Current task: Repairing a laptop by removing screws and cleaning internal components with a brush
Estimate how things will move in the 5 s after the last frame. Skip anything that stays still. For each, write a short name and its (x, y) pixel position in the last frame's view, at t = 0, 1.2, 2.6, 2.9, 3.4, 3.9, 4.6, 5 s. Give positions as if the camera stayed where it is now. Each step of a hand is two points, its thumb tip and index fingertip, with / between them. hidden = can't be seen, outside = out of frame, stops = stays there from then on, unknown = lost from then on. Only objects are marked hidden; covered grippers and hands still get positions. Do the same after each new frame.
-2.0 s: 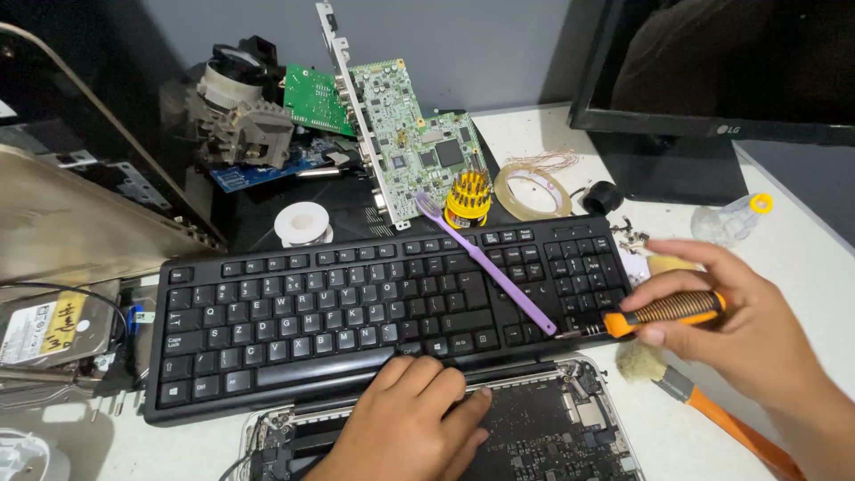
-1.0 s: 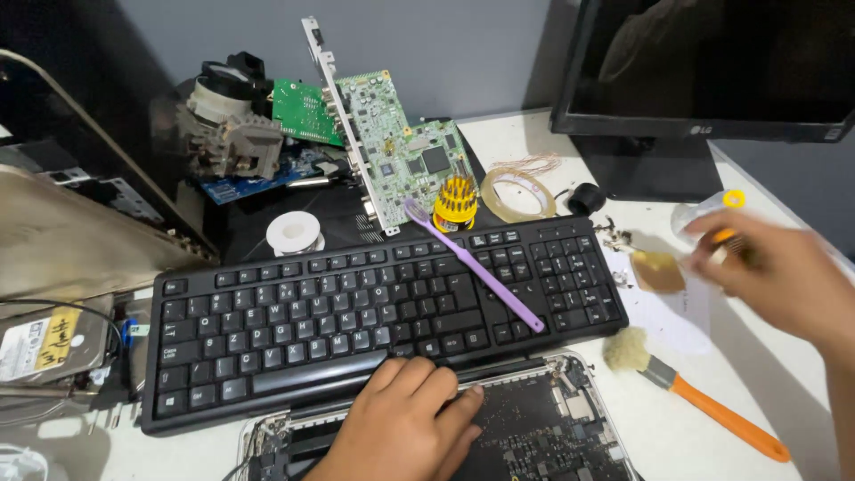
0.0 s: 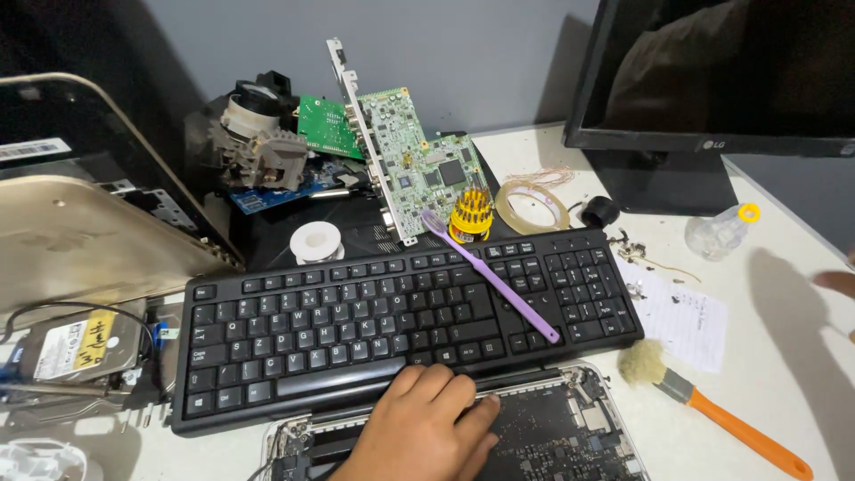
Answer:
orange and black screwdriver: hidden (644, 288) (683, 382) (722, 297) (636, 338) (634, 335) (628, 368) (627, 378)
right hand: (795, 249)/(819, 246) (639, 300)/(632, 267) (630, 388)/(651, 334) (714, 280)/(746, 251) (618, 353)/(629, 313) (614, 344)/(642, 287) (594, 374)/(658, 343) (584, 381)/(649, 361)

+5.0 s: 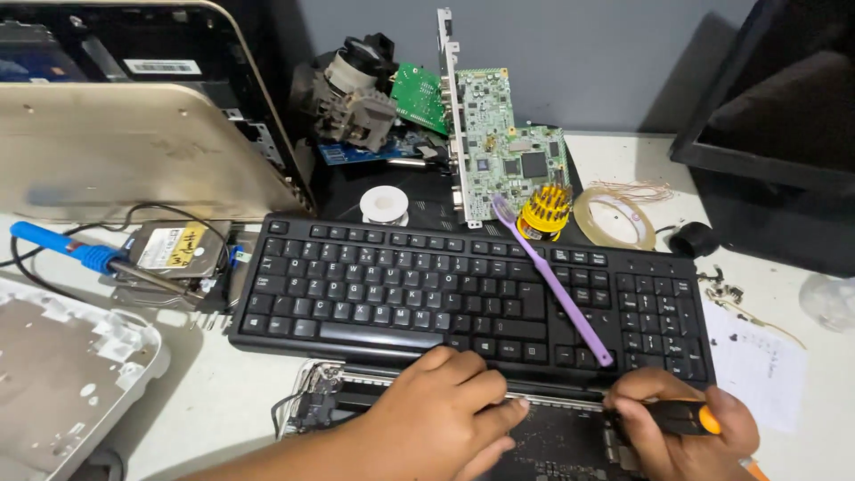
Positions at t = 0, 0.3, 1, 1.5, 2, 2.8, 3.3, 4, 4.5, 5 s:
orange and black screwdriver: (672, 416) (664, 406) (579, 343) (561, 413) (608, 408) (692, 398) stops
purple toothbrush: (552, 282) (552, 282) (552, 282) (552, 282) (484, 294) (354, 398) (694, 462) (686, 454) (683, 467) (692, 464)
left hand: (509, 437)/(520, 401) (521, 426)/(515, 402) (462, 401)/(470, 374) (436, 425)/(448, 405) (307, 450)/(279, 354) (295, 408)/(283, 355) (293, 409)/(279, 357) (290, 415)/(277, 356) (295, 408)/(278, 354) (295, 409)/(282, 354)
right hand: (620, 404)/(705, 401) (630, 407)/(717, 381) (589, 350)/(581, 311) (568, 428)/(563, 415) (512, 350)/(503, 294) (407, 480)/(374, 410) outside/(715, 476) outside/(709, 466) outside outside

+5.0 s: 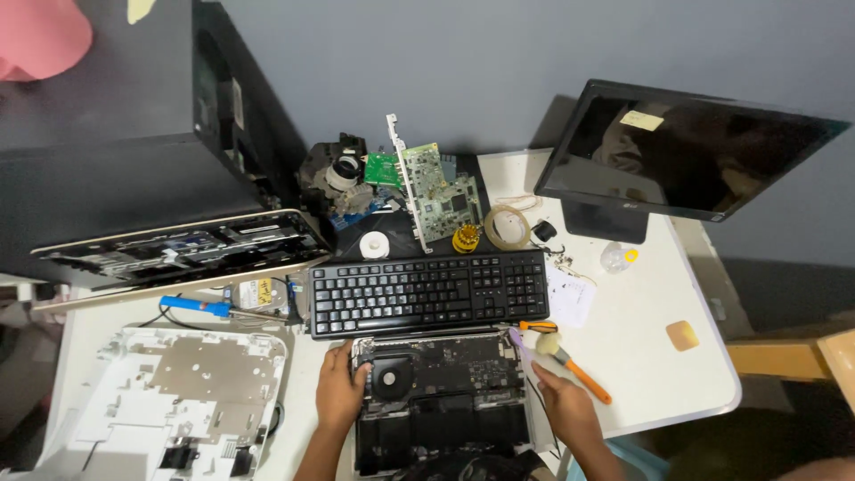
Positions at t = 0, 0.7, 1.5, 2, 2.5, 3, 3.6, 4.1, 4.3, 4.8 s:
purple toothbrush: (526, 355) (531, 350) (529, 346) (532, 387) (529, 371) (513, 363) (504, 332) (508, 342) (513, 354) (511, 350)
left hand: (367, 363)/(350, 340) (365, 364)/(348, 339) (364, 362)/(347, 338) (355, 348)/(349, 341) (360, 342)/(351, 347) (359, 345)/(353, 349) (357, 342)/(347, 347) (357, 348)/(347, 348) stops
right hand: (542, 384)/(536, 363) (552, 369)/(538, 351) (537, 353)/(529, 346) (535, 386)/(525, 381) (535, 377)/(525, 365) (525, 382)/(519, 361) (524, 357)/(513, 330) (519, 380)/(518, 349) (518, 387)/(524, 355) (516, 382)/(515, 344)

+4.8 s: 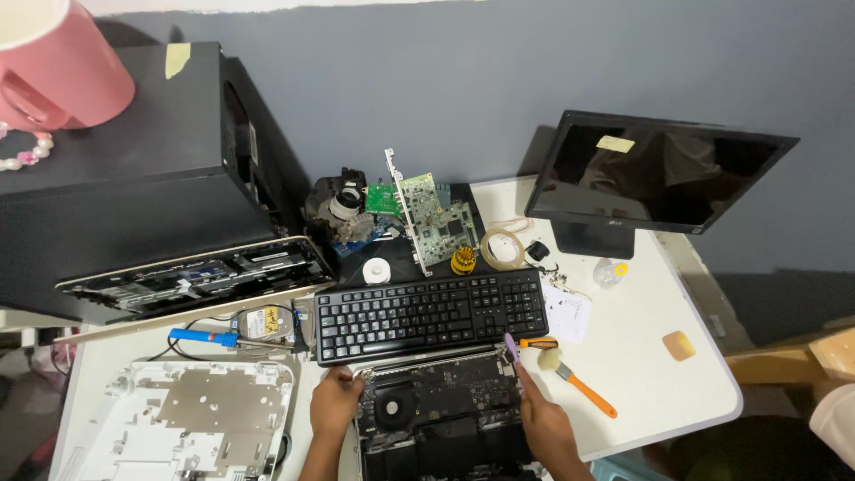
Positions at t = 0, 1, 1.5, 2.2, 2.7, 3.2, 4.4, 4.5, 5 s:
purple toothbrush: (517, 361) (504, 382) (512, 388) (532, 365) (493, 389) (500, 388) (455, 387) (454, 404) (444, 396)
left hand: (362, 377)/(353, 379) (364, 375)/(353, 376) (428, 411)/(409, 375) (454, 439)/(444, 392) (456, 441)/(444, 394) (429, 434)/(400, 385) stops
right hand: (524, 399)/(521, 362) (510, 388)/(501, 379) (525, 405)/(511, 381) (542, 383)/(535, 362) (504, 410)/(490, 384) (497, 416)/(494, 365) (465, 419)/(455, 384) (464, 432)/(444, 396) (460, 429)/(445, 398)

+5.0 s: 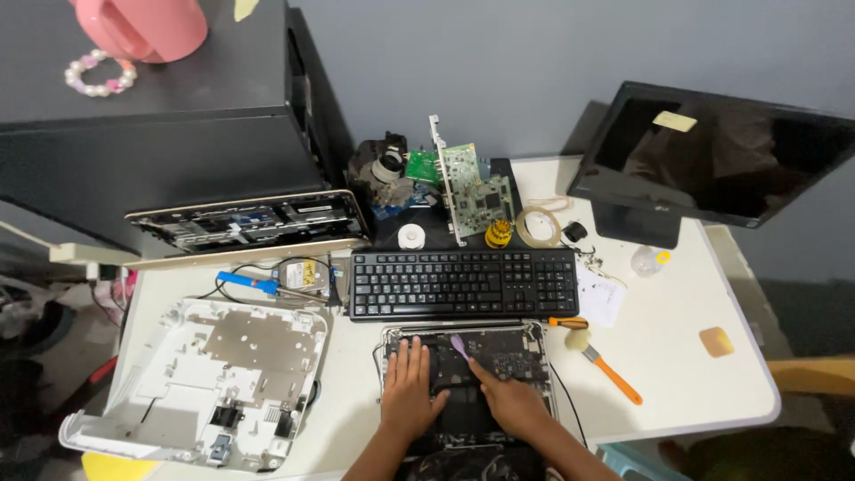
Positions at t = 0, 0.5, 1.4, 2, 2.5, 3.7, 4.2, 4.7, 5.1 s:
purple toothbrush: (468, 357) (454, 354) (452, 362) (462, 361) (535, 366) (551, 373) (544, 338) (549, 358) (545, 344)
right hand: (481, 389)/(468, 360) (468, 382)/(455, 354) (468, 391)/(456, 364) (480, 385)/(469, 366) (546, 401)/(545, 370) (564, 417)/(559, 386) (552, 362)/(548, 340) (559, 389)/(555, 364) (554, 369)/(550, 349)

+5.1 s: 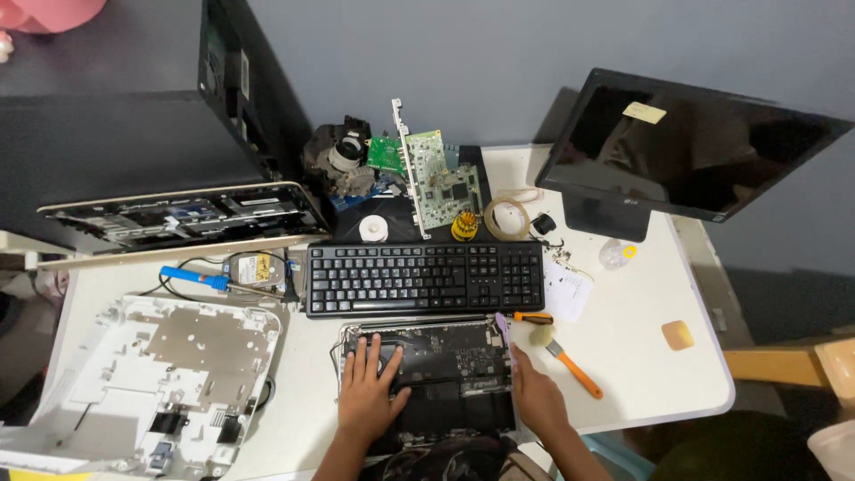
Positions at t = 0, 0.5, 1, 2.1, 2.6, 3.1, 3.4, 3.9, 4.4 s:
purple toothbrush: (508, 341) (504, 340) (468, 364) (517, 375) (504, 331) (513, 353) (511, 343) (512, 352) (512, 353)
right hand: (515, 367)/(513, 346) (512, 367)/(510, 340) (480, 400)/(476, 369) (523, 417)/(523, 378) (507, 361)/(506, 330) (516, 383)/(518, 352) (516, 370)/(517, 339) (513, 383)/(517, 352) (518, 386)/(519, 354)

